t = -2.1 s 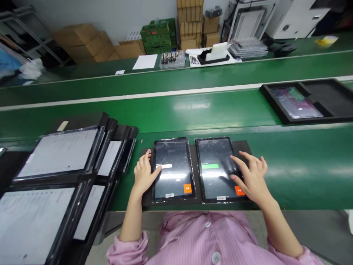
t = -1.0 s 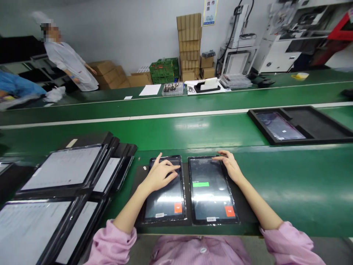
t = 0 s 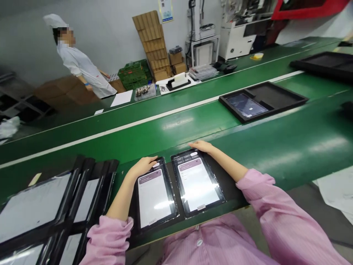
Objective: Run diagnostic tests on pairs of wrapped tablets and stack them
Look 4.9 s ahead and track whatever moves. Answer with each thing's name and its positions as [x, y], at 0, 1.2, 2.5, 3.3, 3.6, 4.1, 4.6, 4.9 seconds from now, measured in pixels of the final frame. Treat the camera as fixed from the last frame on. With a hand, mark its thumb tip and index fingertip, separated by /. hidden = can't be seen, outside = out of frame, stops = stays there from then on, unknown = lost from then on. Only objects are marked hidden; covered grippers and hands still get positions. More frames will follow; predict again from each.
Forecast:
left hand: [157, 161]/[160, 159] [156, 171]/[157, 154] [170, 164]/[159, 162] [154, 195]/[159, 186] [158, 202]/[159, 187] [131, 204]/[137, 194] [135, 177]/[136, 169] [136, 171]/[139, 166]
right hand: [186, 145]/[192, 151] [193, 153]/[191, 146] [210, 161]/[212, 158] [209, 167]/[204, 171] [214, 163]/[208, 166] [216, 160]/[211, 164] stops

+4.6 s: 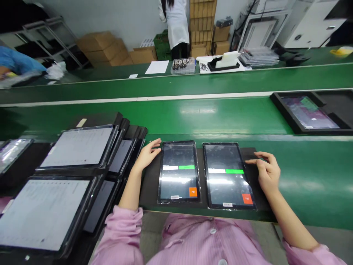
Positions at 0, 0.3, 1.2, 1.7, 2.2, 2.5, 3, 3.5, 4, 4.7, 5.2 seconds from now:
left hand: [162, 148]/[162, 141] [163, 142]/[165, 139] [141, 158]/[146, 157] [159, 155]/[160, 150] [154, 145]/[161, 143] [155, 145]/[161, 143] [156, 145]/[162, 147] [147, 150]/[155, 146] [157, 179]/[154, 161] [162, 172]/[160, 151] [195, 152]/[194, 146]
right hand: [257, 161]/[246, 162] [254, 158]/[244, 161] [257, 158]/[249, 156] [250, 159]/[252, 154] [249, 155]/[244, 153] [250, 155]/[244, 153] [251, 155]/[245, 153] [255, 156]/[247, 154] [253, 169]/[242, 163] [240, 155]/[239, 152] [236, 157]/[237, 150]

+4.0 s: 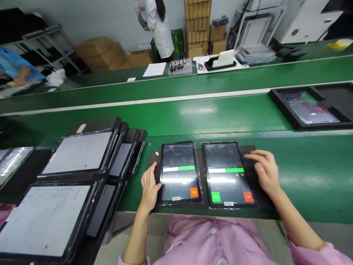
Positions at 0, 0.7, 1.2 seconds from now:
left hand: [158, 182]/[155, 164] [163, 174]/[160, 153] [194, 153]/[194, 146]
right hand: [254, 168]/[243, 163] [240, 154]/[239, 151] [237, 157]/[237, 149]

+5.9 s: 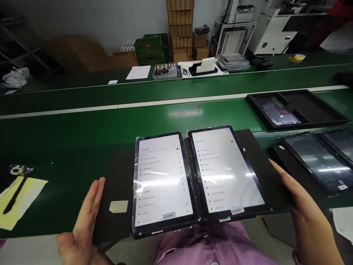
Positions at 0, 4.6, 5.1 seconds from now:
left hand: [68, 228]/[101, 183] outside/[106, 204] [134, 236]/[139, 176]

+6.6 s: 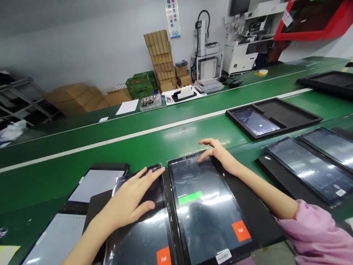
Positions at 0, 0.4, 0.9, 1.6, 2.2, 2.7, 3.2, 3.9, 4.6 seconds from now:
left hand: [156, 206]/[163, 170] [142, 182]/[151, 172] [150, 169]/[151, 171] [149, 167]/[149, 171] [149, 192]/[152, 167] [157, 184]/[165, 184] [162, 191]/[172, 190] [155, 183]/[168, 184] [159, 224]/[171, 175]
right hand: [213, 150]/[198, 162] [215, 144]/[201, 156] [203, 142]/[197, 145] [197, 152]/[201, 154] [203, 167]/[200, 153] [216, 171]/[217, 164] [225, 174]/[224, 171] [221, 172]/[221, 164] [253, 177]/[221, 181]

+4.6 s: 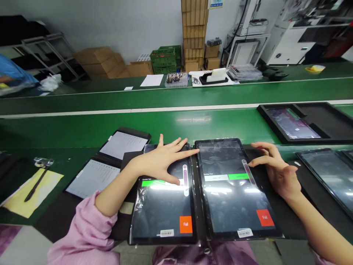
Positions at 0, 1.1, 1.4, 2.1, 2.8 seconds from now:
left hand: [182, 187]/[198, 149] [174, 184]/[180, 141] [154, 141]/[158, 138] [151, 156]/[154, 148] [144, 170]/[152, 148]
right hand: [296, 169]/[249, 167] [279, 168]/[249, 158] [281, 167]/[251, 158] [275, 165]/[250, 157] [271, 161]/[251, 158]

